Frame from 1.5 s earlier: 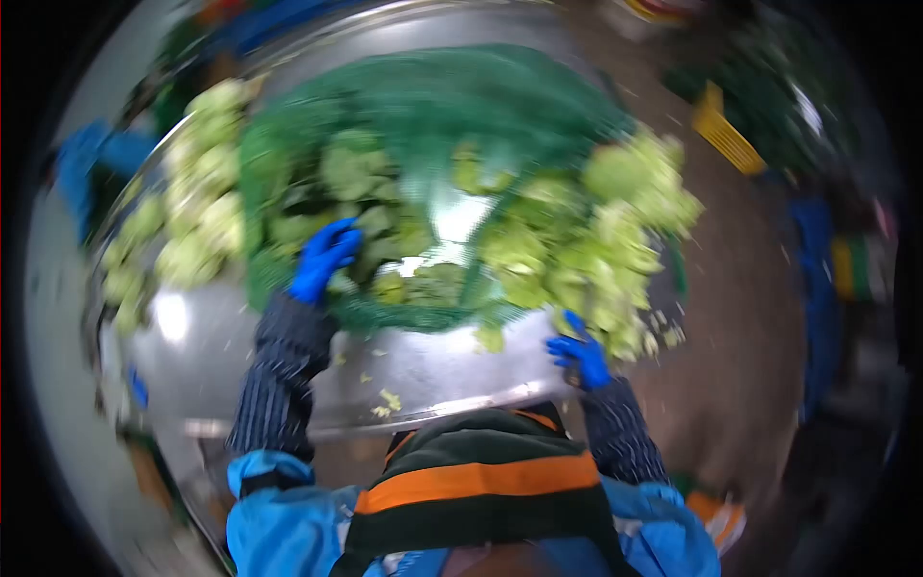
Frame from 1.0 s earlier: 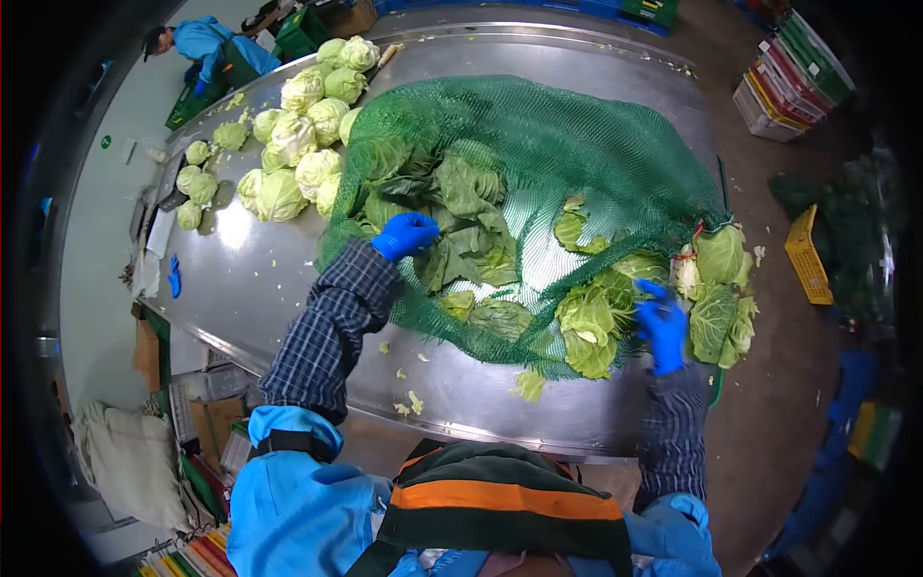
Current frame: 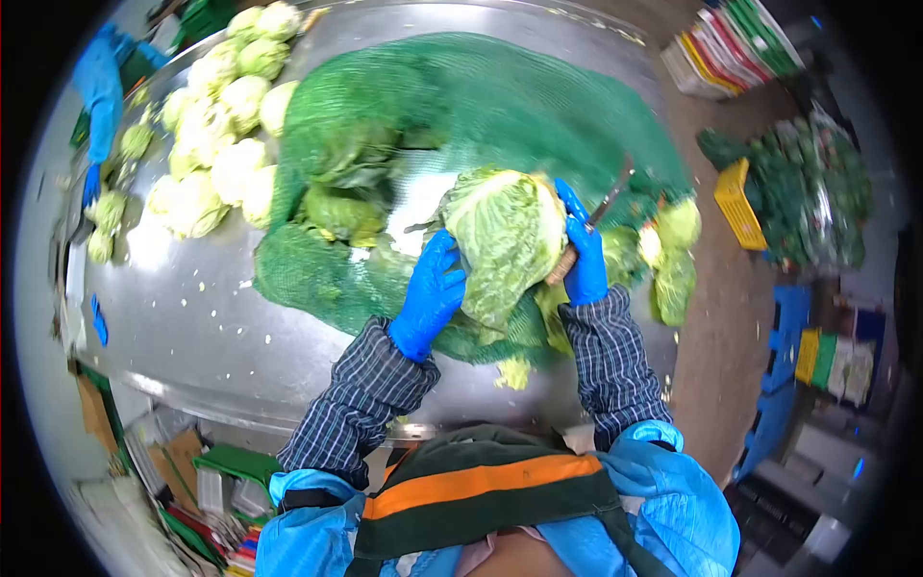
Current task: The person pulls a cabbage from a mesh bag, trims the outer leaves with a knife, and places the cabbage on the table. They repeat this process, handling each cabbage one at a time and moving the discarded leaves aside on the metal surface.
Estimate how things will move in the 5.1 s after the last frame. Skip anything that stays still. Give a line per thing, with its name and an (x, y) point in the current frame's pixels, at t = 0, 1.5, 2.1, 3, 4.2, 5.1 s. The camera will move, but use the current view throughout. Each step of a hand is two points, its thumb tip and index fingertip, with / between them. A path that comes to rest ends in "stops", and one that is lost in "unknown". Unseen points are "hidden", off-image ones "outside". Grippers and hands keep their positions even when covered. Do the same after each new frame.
knife: (596, 213) hidden (617, 377) hidden hidden (618, 347)
large cabbage: (505, 231) (635, 376) (638, 370) (625, 391) (635, 359) (602, 386)
left hand: (469, 273)/(462, 227) (607, 390)/(618, 333) (609, 385)/(617, 326) (600, 390)/(598, 343) (617, 365)/(615, 309) (594, 335)/(580, 266)
right hand: (569, 220)/(559, 190) (624, 383)/(627, 375) (626, 378)/(630, 368) (619, 373)/(620, 365) (630, 335)/(640, 329) (592, 369)/(605, 354)

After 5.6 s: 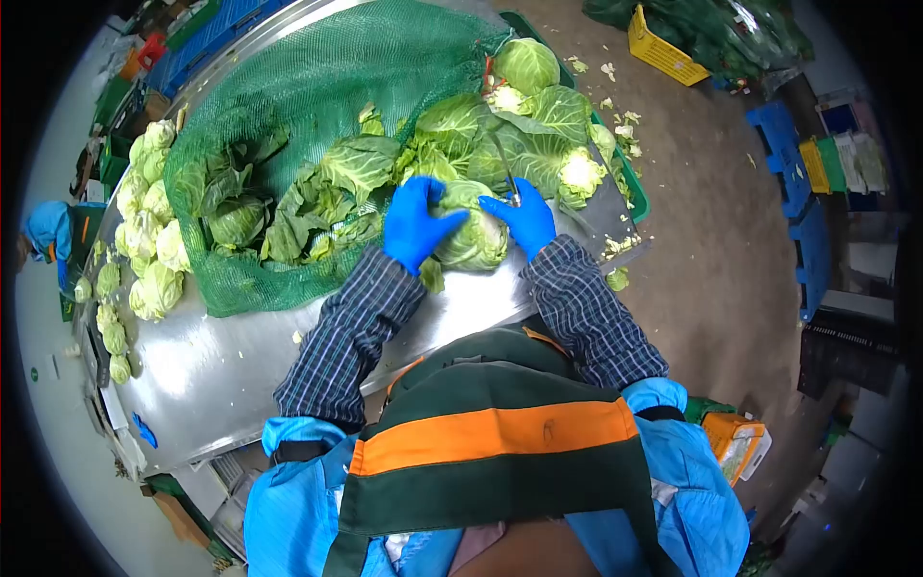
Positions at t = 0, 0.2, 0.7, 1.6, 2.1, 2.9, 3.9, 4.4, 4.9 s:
knife: (508, 173) (480, 177) (560, 138) hidden hidden (511, 194) hidden hidden hidden
large cabbage: (466, 226) (465, 230) (492, 227) (486, 204) (467, 212) (470, 212) (468, 216) (472, 211) (487, 226)
dark green cabbage leaf: hidden hidden (500, 142) (555, 131) stops
left hand: (461, 210)/(442, 187) (464, 236)/(432, 210) (496, 252)/(475, 183) (500, 233)/(460, 168) (462, 236)/(440, 181) (479, 239)/(446, 170) (459, 244)/(458, 170) (478, 240)/(451, 183) (479, 251)/(476, 187)
right hand: (484, 202)/(499, 184) (462, 207)/(468, 198) (527, 158)/(535, 152) (507, 212)/(509, 203) (528, 202)/(537, 178) (500, 214)/(512, 200) (529, 175)/(525, 162) (495, 225)/(511, 187) (540, 194)/(537, 174)

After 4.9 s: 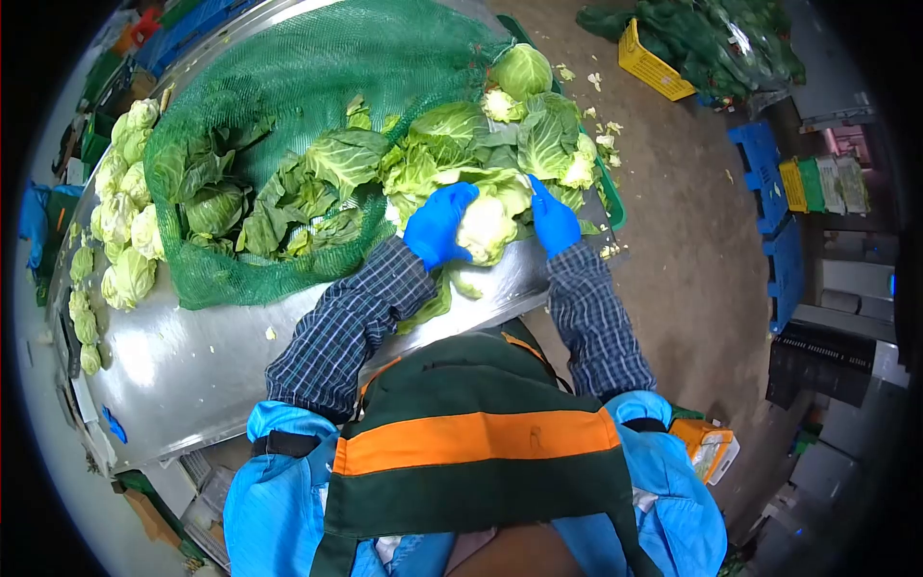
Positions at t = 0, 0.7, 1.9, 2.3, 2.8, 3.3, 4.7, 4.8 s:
knife: hidden hidden hidden hidden (507, 196) (507, 197) (510, 178) (510, 160)
large cabbage: (479, 226) (468, 210) (494, 202) (495, 224) (476, 222) (472, 236) (433, 231) (419, 232)
left hand: (469, 251)/(471, 186) (474, 241)/(447, 180) (501, 225)/(485, 176) (486, 250)/(482, 193) (478, 254)/(454, 201) (487, 258)/(452, 192) (442, 249)/(419, 195) (410, 244)/(394, 187)
right hand: (532, 198)/(530, 178) (495, 220)/(509, 185) (518, 219)/(519, 185) (539, 183)/(542, 164) (490, 231)/(514, 196) (496, 222)/(500, 212) (505, 206)/(511, 200) (508, 197)/(514, 188)

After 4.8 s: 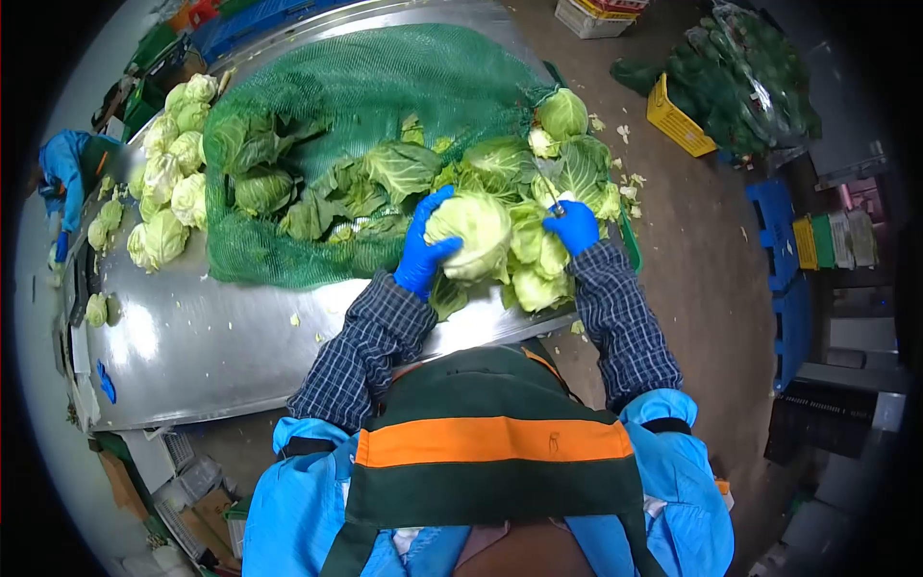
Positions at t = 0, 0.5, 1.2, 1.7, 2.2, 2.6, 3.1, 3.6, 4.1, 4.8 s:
knife: (549, 190) (512, 240) (528, 267) (491, 269) (483, 240) (533, 228) (494, 277) (535, 236) (407, 251) (268, 278)
large cabbage: (469, 235) (428, 223) (481, 277) (479, 267) (469, 257) (448, 307) (458, 318) (404, 231) (358, 288) (175, 323)
left hand: (461, 243)/(450, 193) (373, 226)/(421, 203) (487, 303)/(461, 248) (496, 299)/(461, 234) (492, 278)/(454, 237) (458, 330)/(424, 285) (460, 324)/(442, 290) (398, 261)/(388, 230) (348, 314)/(339, 278) (170, 336)/(175, 319)
right hand: (545, 223)/(550, 216) (487, 255)/(509, 191) (514, 276)/(526, 256) (504, 287)/(511, 255) (494, 254)/(493, 231) (530, 240)/(533, 227) (482, 312)/(480, 295) (515, 281)/(522, 239) (401, 305)/(403, 268) (268, 320)/(270, 293)

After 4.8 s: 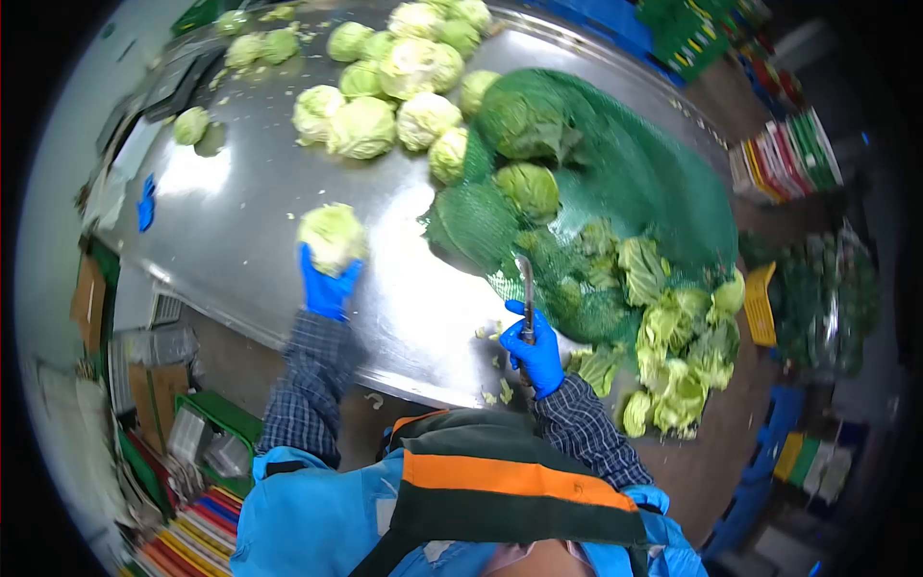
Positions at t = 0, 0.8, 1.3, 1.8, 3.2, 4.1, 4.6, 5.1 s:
knife: (526, 299) (650, 383) (792, 322) (786, 281) (691, 383) (860, 269) (750, 371) (680, 410)
large cabbage: (332, 238) (375, 126) stops
small cabbage: (526, 192) (544, 196) (597, 213) (600, 212) (609, 209) (685, 343) (691, 383) (668, 369)
dark green cabbage leaf: (723, 353) (723, 353) (761, 343) hidden hidden hidden hidden hidden
left hand: (321, 250)/(327, 229) (545, 215)/(535, 167) (585, 241)/(605, 201) (601, 237)/(607, 183) (610, 245)/(616, 179) (689, 369)/(688, 303) (683, 407)/(705, 354) (662, 399)/(681, 343)
right hand: (504, 338)/(511, 309) (634, 392)/(638, 376) (792, 318)/(788, 314) (775, 295)/(772, 285) (677, 401)/(673, 389) (841, 281)/(841, 276) (734, 391)/(738, 379) (676, 412)/(682, 401)

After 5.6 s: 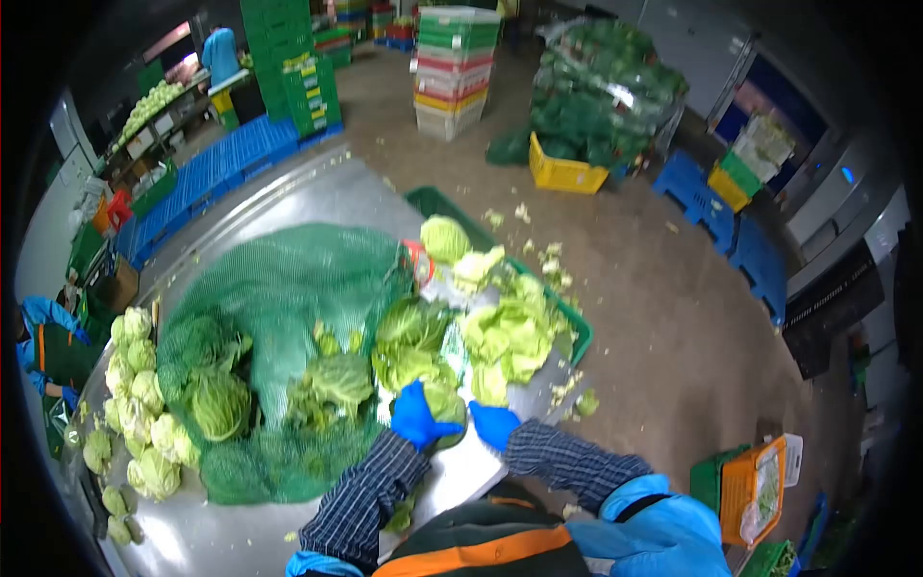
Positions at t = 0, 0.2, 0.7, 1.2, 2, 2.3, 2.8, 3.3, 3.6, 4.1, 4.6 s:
knife: (470, 413) (465, 408) (453, 396) (467, 393) (471, 383) (473, 379) (454, 386) (435, 394) (436, 392) (442, 392) (448, 391)
left hand: (456, 430)/(423, 379) (456, 433)/(416, 382) (449, 438)/(409, 389) (449, 449)/(417, 405) (435, 433)/(403, 387) (447, 430)/(417, 392) (429, 435)/(403, 383) (455, 415)/(404, 376) (453, 416)/(406, 376) (434, 441)/(432, 382) (461, 423)/(420, 378)
right hand: (472, 414)/(473, 413) (479, 427)/(478, 419) (471, 411)/(471, 405) (448, 404)/(448, 386) (501, 362)/(502, 366) (464, 396)/(472, 373) (473, 396)/(475, 371) (447, 404)/(443, 376) (448, 407)/(443, 382) (460, 397)/(466, 370) (463, 406)/(456, 375)

